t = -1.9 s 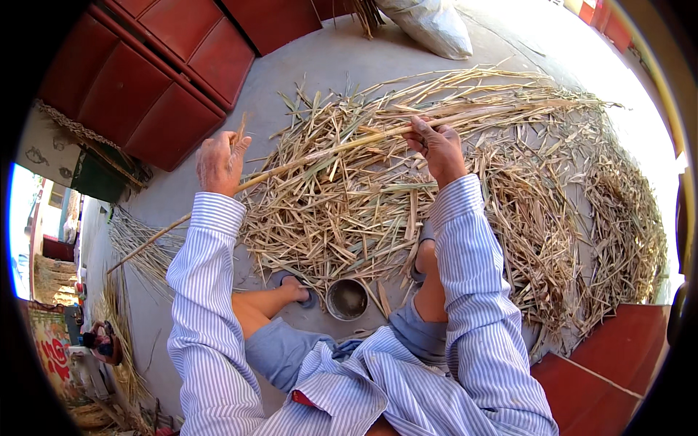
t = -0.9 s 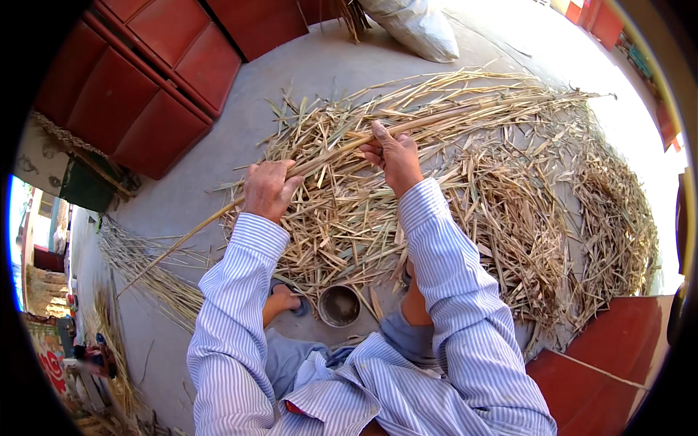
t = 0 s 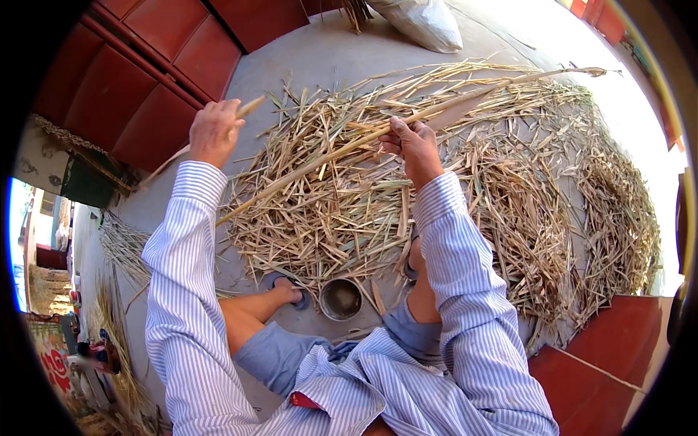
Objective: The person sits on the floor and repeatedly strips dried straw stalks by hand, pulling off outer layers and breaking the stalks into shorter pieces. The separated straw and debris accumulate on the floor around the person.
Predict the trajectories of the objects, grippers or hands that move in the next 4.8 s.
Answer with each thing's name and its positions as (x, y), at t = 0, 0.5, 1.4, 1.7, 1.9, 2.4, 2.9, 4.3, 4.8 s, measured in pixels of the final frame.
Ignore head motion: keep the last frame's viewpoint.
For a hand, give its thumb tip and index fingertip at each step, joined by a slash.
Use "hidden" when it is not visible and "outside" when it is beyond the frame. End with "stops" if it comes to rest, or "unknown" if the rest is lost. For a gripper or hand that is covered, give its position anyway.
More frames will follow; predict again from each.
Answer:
long dried straw stalk: (349, 147) (359, 142) (359, 139) (355, 136) (358, 137) (362, 137) (361, 140) (351, 146) (352, 154)
left hand: (240, 118)/(236, 105) (313, 174)/(304, 161) (236, 146)/(228, 146) (294, 174)/(284, 158) (290, 160)/(285, 151) (291, 169)/(281, 165) (304, 176)/(297, 165) (309, 175)/(303, 164) (269, 146)/(262, 145)
right hand: (393, 117)/(391, 124) (410, 113)/(407, 120) (420, 114)/(414, 111) (422, 113)/(418, 111) (425, 114)/(422, 114) (410, 116)/(404, 117) (402, 115)/(397, 124) (406, 108)/(409, 124) (428, 109)/(427, 120)

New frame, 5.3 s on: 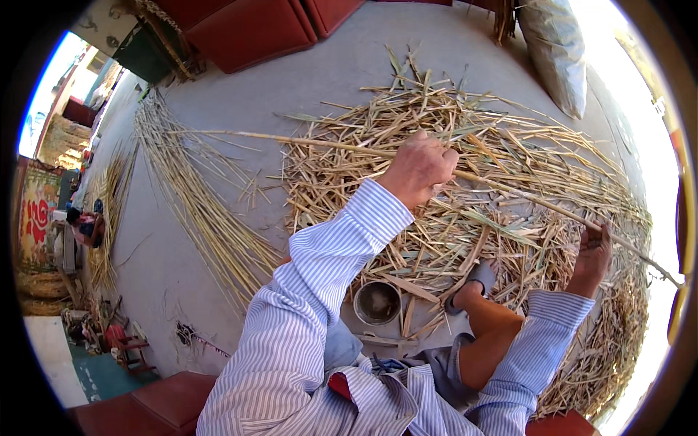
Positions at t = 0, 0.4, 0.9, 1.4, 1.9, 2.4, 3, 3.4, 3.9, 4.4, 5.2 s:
long dried straw stalk: (458, 173) (502, 180) (520, 189) (513, 196) (509, 192) (526, 200) (515, 190) (516, 192) (515, 187) (518, 188) (521, 179)
left hand: (449, 173)/(442, 164) (473, 180)/(472, 166) (451, 167)/(448, 156) (486, 141)/(479, 140) (474, 186)/(468, 175) (445, 126)/(437, 128) (464, 185)/(457, 167) (452, 168)/(446, 160) (459, 175)/(447, 163) (448, 170)/(441, 157) (461, 162)/(456, 152)
right hand: (606, 225)/(601, 219) (527, 181)/(517, 176) (549, 192)/(538, 188) (536, 198)/(523, 188) (548, 199)/(541, 194) (556, 206)/(550, 201) (570, 202)/(562, 202) (567, 199)/(558, 204) (574, 199)/(564, 206) (564, 194)/(554, 197) (553, 202)/(541, 202)

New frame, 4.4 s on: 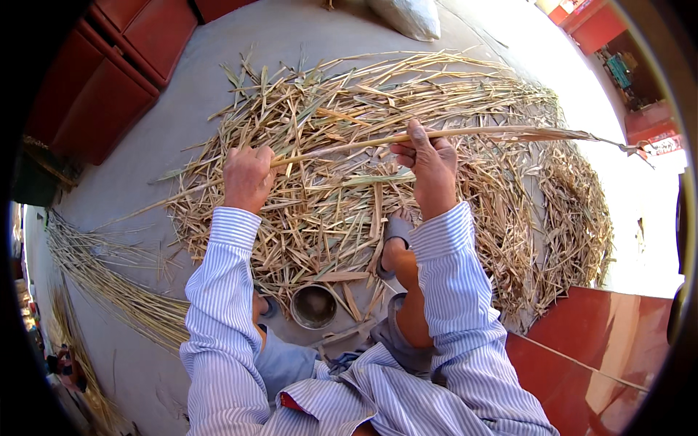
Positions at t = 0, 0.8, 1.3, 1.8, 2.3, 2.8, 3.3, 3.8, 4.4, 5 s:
long dried straw stalk: (360, 144) (359, 133) (380, 132) (367, 132) (362, 145) (347, 146) (339, 146) (342, 143) (342, 144) (351, 139)
left hand: (286, 166)/(272, 157) (292, 152)/(283, 145) (291, 157)/(286, 153) (288, 157)/(280, 150) (320, 162)/(311, 148) (237, 154)/(231, 149) (287, 161)/(282, 153) (263, 160)/(251, 146) (267, 147)/(254, 139) (303, 159)/(293, 145)
right hand: (412, 123)/(406, 130) (403, 138)/(394, 144) (457, 134)/(456, 123) (434, 154)/(449, 128) (379, 135)/(373, 138) (416, 130)/(411, 132) (413, 131)/(409, 127) (423, 125)/(420, 124) (416, 121)/(413, 127) (408, 126)/(396, 127)

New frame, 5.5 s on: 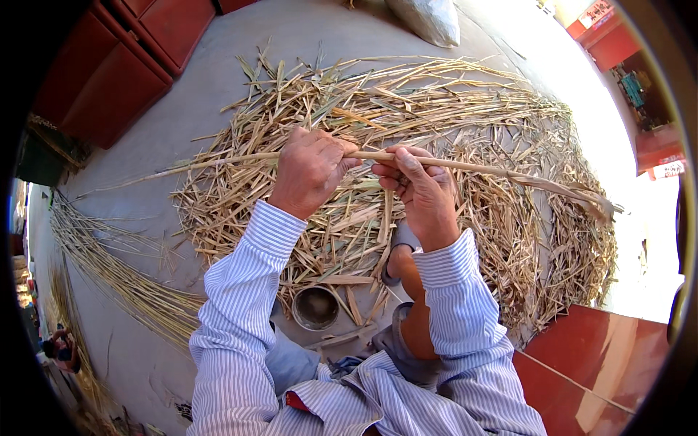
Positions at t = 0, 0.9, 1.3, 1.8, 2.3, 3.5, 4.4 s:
left hand: (357, 161)/(350, 149) (320, 158)/(315, 148) (263, 118)/(256, 114) (282, 130)/(277, 133) (313, 163)/(301, 153) (289, 154)/(277, 152) (323, 170)/(308, 164)
right hand: (409, 149)/(397, 146) (434, 145)/(425, 143) (449, 144)/(442, 144) (453, 147)/(446, 148) (455, 142)/(446, 138) (461, 144)/(452, 147) (404, 145)/(397, 143)

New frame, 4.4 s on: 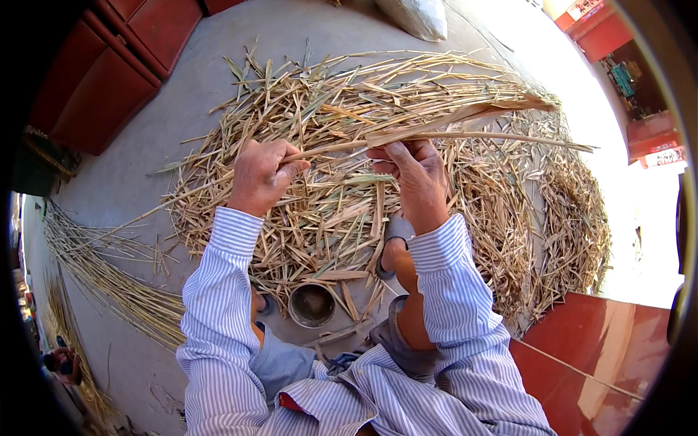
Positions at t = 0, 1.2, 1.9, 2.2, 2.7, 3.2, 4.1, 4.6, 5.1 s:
long dried straw stalk: (344, 146) (342, 160) (337, 151) (331, 147) (338, 139) (237, 174) (242, 145) (274, 165) (239, 182)
left hand: (313, 165)/(299, 160) (272, 147)/(267, 148) (300, 169)/(290, 157) (254, 137)/(239, 130) (271, 158)/(261, 158) (274, 164)/(263, 164) (296, 147)/(292, 151) (270, 173)/(263, 165) (147, 164)/(137, 162)
right hand: (393, 137)/(386, 136) (408, 134)/(400, 142) (420, 123)/(417, 134) (413, 124)/(407, 135) (435, 124)/(431, 127) (461, 132)/(453, 121) (488, 148)/(480, 145) (314, 144)/(308, 148) (305, 144)/(303, 147)

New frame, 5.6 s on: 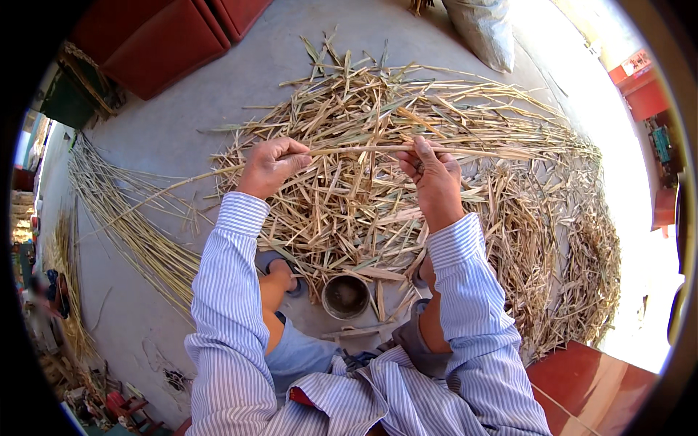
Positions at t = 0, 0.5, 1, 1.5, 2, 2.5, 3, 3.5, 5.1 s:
long dried straw stalk: (327, 150) (353, 156) (377, 166) (384, 151) (372, 152) (362, 157) (363, 162) (371, 165) (376, 165)
left hand: (309, 160)/(306, 152) (326, 157)/(315, 151) (319, 137)/(313, 138) (362, 159)/(348, 153) (377, 157)/(363, 150) (392, 161)/(385, 153) (397, 171)/(387, 154) (294, 90)/(288, 96) (396, 168)/(389, 163)
right hand: (422, 138)/(415, 141) (457, 142)/(449, 140) (486, 148)/(478, 145) (500, 149)/(491, 147) (448, 146)/(438, 146) (421, 150)/(415, 149) (433, 148)/(426, 152) (466, 146)/(456, 155) (452, 152)/(444, 152)

